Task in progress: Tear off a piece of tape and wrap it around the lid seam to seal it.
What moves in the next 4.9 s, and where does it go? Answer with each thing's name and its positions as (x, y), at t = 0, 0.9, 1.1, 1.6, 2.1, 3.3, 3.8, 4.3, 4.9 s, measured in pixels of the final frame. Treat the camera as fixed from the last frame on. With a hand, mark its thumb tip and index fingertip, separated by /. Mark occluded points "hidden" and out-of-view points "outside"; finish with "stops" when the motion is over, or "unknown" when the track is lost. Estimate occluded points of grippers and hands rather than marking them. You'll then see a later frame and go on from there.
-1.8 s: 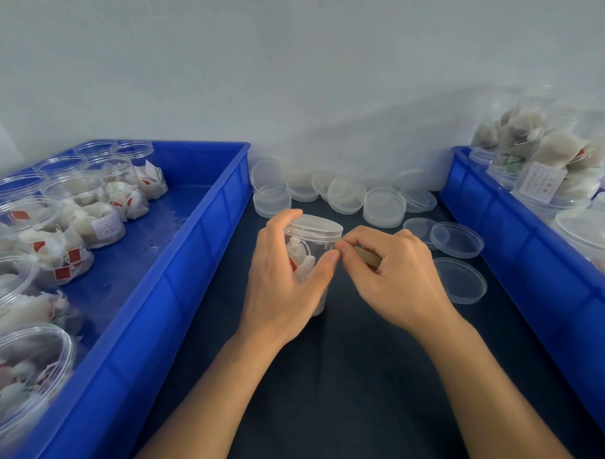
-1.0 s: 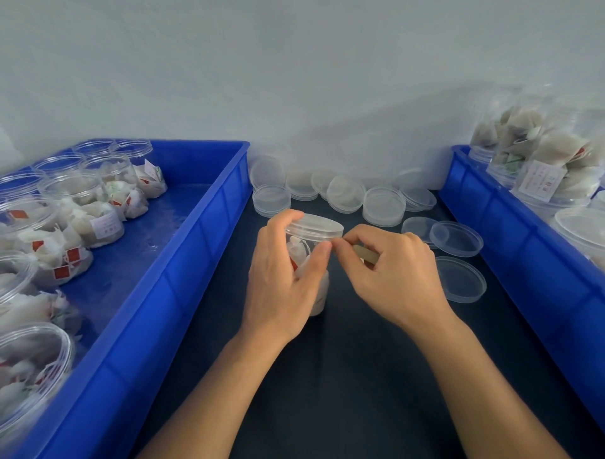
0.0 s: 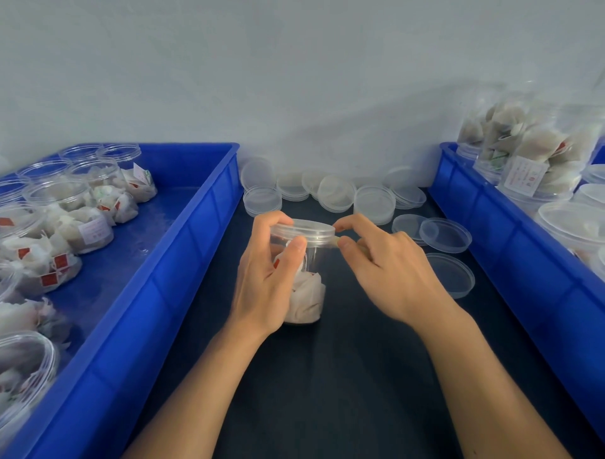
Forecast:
clear plastic cup of tea bags with lid: (302, 272) (298, 267) (296, 265) (295, 267) (293, 267) (299, 259) (301, 261) (290, 260) (294, 267)
roll of clear tape: (359, 248) (348, 244) (339, 238) (358, 242) (353, 243) hidden (351, 256) (343, 250) (354, 252)
left hand: (299, 239)/(297, 226) (297, 230)/(287, 218) (312, 233)/(276, 217) (300, 230)/(282, 224) (295, 232)/(275, 222) (320, 263)/(277, 211) (325, 262)/(293, 214) (316, 254)/(283, 219) (310, 260)/(295, 234)
right hand: (346, 237)/(337, 229) (334, 236)/(325, 218) (338, 241)/(319, 211) (341, 235)/(328, 216) (334, 239)/(321, 223) (341, 238)/(332, 222) (337, 240)/(328, 235) (340, 241)/(326, 229) (333, 238)/(325, 230)

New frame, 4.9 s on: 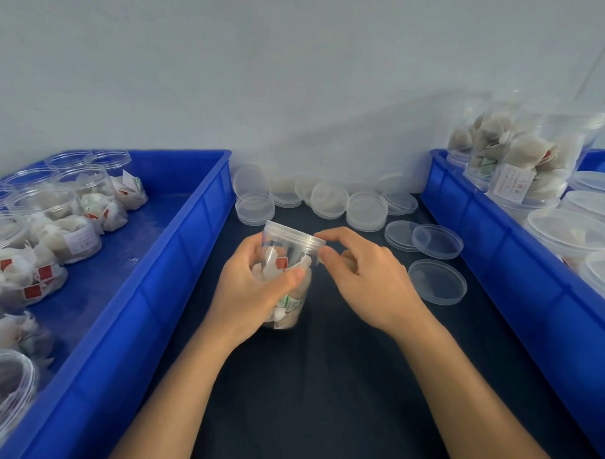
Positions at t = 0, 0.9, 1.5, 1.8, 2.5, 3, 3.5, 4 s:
clear plastic cup of tea bags with lid: (286, 275) (278, 281) (283, 284) (279, 281) (279, 285) (279, 282) (270, 281) (272, 281)
roll of clear tape: (347, 260) (328, 250) (331, 254) (325, 254) (337, 261) (328, 258) (331, 261) (334, 265)
left hand: (303, 269)/(287, 243) (283, 242)/(273, 237) (284, 243)/(281, 243) (295, 246)/(260, 218) (282, 243)/(267, 223) (281, 240)/(255, 210) (266, 237)/(256, 219) (272, 242)/(259, 218)
right hand: (325, 247)/(317, 238) (325, 246)/(312, 234) (320, 249)/(305, 239) (312, 248)/(300, 238) (315, 248)/(309, 234) (306, 249)/(309, 240) (311, 250)/(307, 230) (308, 252)/(312, 245)

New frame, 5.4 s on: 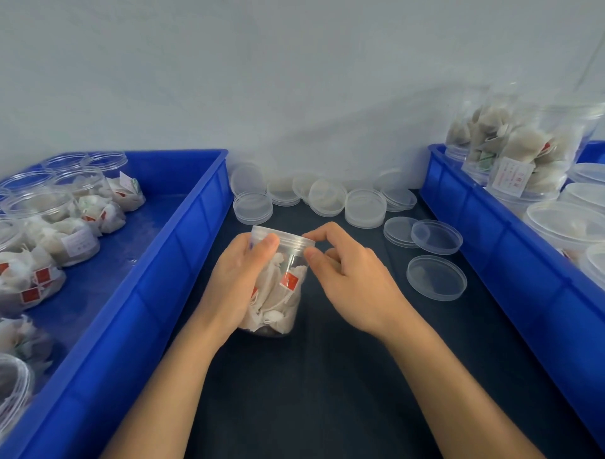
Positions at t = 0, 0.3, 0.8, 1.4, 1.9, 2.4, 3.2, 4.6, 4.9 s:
left hand: (272, 233)/(279, 243) (288, 239)/(271, 228) (287, 239)/(275, 231) (274, 239)/(275, 236) (299, 246)/(258, 205) (284, 241)/(261, 212) (272, 234)/(270, 230) (280, 242)/(263, 217) (291, 249)/(264, 230)
right hand: (312, 249)/(306, 249) (310, 245)/(306, 246) (320, 244)/(310, 230) (314, 247)/(307, 242) (309, 248)/(305, 242) (310, 248)/(303, 232) (314, 249)/(302, 236) (309, 250)/(300, 241) (301, 249)/(317, 249)

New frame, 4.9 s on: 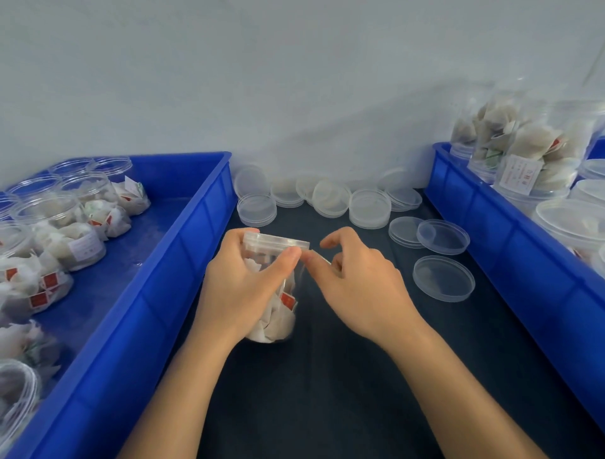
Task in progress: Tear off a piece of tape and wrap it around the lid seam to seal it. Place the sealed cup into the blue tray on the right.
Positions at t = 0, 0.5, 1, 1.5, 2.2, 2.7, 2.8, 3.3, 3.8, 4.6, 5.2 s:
clear plastic cup of tea bags with lid: (271, 287) (277, 282) (270, 284) (239, 266) (278, 299) (289, 294) (289, 295) (288, 297) (294, 296) (316, 299) (463, 230)
roll of clear tape: (323, 260) (330, 263) (336, 266) (385, 229) (339, 279) (343, 281) stops
left hand: (295, 252)/(268, 233) (318, 261)/(269, 215) (298, 249)/(268, 226) (218, 216)/(280, 243) (280, 249)/(290, 244) (290, 248)/(296, 250) (294, 249)/(294, 246) (292, 254)/(291, 244) (292, 255)/(293, 241) (301, 253)/(295, 225) (440, 251)/(390, 173)
right hand: (305, 251)/(322, 251) (315, 263)/(330, 293) (312, 254)/(348, 279) (405, 212)/(420, 244) (319, 289)/(356, 298) (336, 250)/(318, 241) (328, 244)/(306, 238) (324, 242)/(298, 245) (315, 244)/(299, 247) (308, 241)/(305, 240) (395, 208)/(400, 161)

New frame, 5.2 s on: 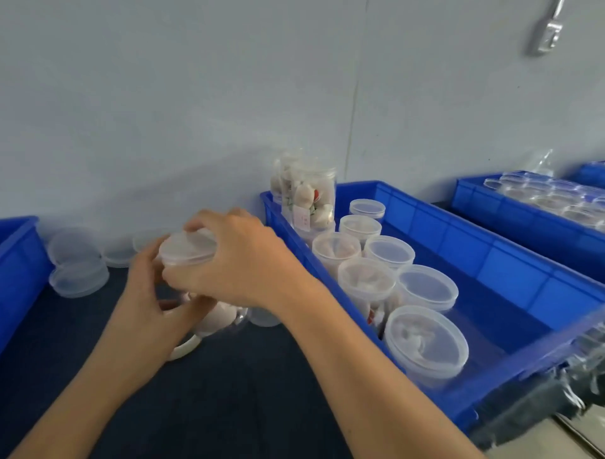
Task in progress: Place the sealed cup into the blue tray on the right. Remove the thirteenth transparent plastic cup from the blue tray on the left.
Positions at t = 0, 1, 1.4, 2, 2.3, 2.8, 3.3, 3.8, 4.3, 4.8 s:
clear plastic cup of tea bags with lid: (203, 284) (408, 228) (399, 245) (399, 245) hidden hidden hidden hidden hidden hidden
clear plastic cup of tea bags: outside outside outside outside outside outside outside outside outside (29, 304)
left hand: (211, 298)/(180, 236) (383, 233)/(391, 219) (376, 229)/(383, 229) (131, 306)/(142, 297) (135, 339)/(151, 334) (8, 305)/(27, 293) outside outside outside (97, 299)/outside
right hand: (167, 271)/(178, 228) (383, 213)/(403, 205) (384, 220)/(402, 220) (136, 334)/(140, 323) (140, 362)/(134, 350) (8, 371)/outside outside outside outside (79, 293)/(70, 295)

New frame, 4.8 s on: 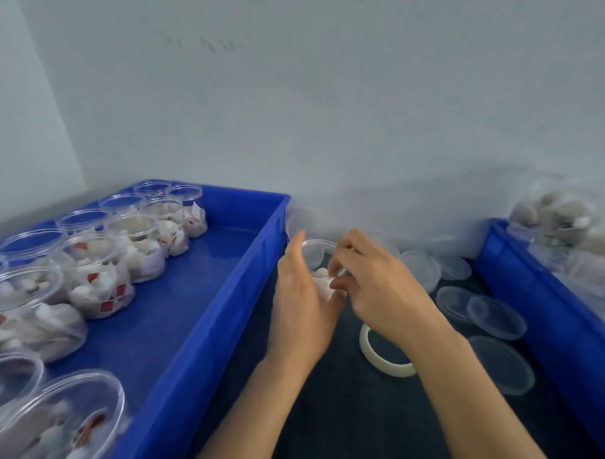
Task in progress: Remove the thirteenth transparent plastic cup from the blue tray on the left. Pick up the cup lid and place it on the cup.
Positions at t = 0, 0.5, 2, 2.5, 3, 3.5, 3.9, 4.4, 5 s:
clear plastic cup of tea bags: (320, 274) (325, 282) (327, 285) (336, 288) (338, 289) stops
translucent round cup lid: (378, 253) (377, 253) (332, 251) (334, 258) (338, 261) stops
left hand: (350, 285)/(303, 227) (349, 298)/(303, 251) (352, 306)/(314, 257) (358, 312)/(315, 248) (361, 312)/(330, 253) (361, 313)/(331, 253) (361, 314)/(328, 255) stops
right hand: (340, 275)/(337, 275) (369, 243)/(361, 245) (356, 233)/(347, 225) (356, 238)/(342, 234) (333, 255)/(334, 245) (343, 272)/(337, 249) (341, 274)/(330, 240) (347, 279)/(334, 235) (331, 274)/(336, 241)

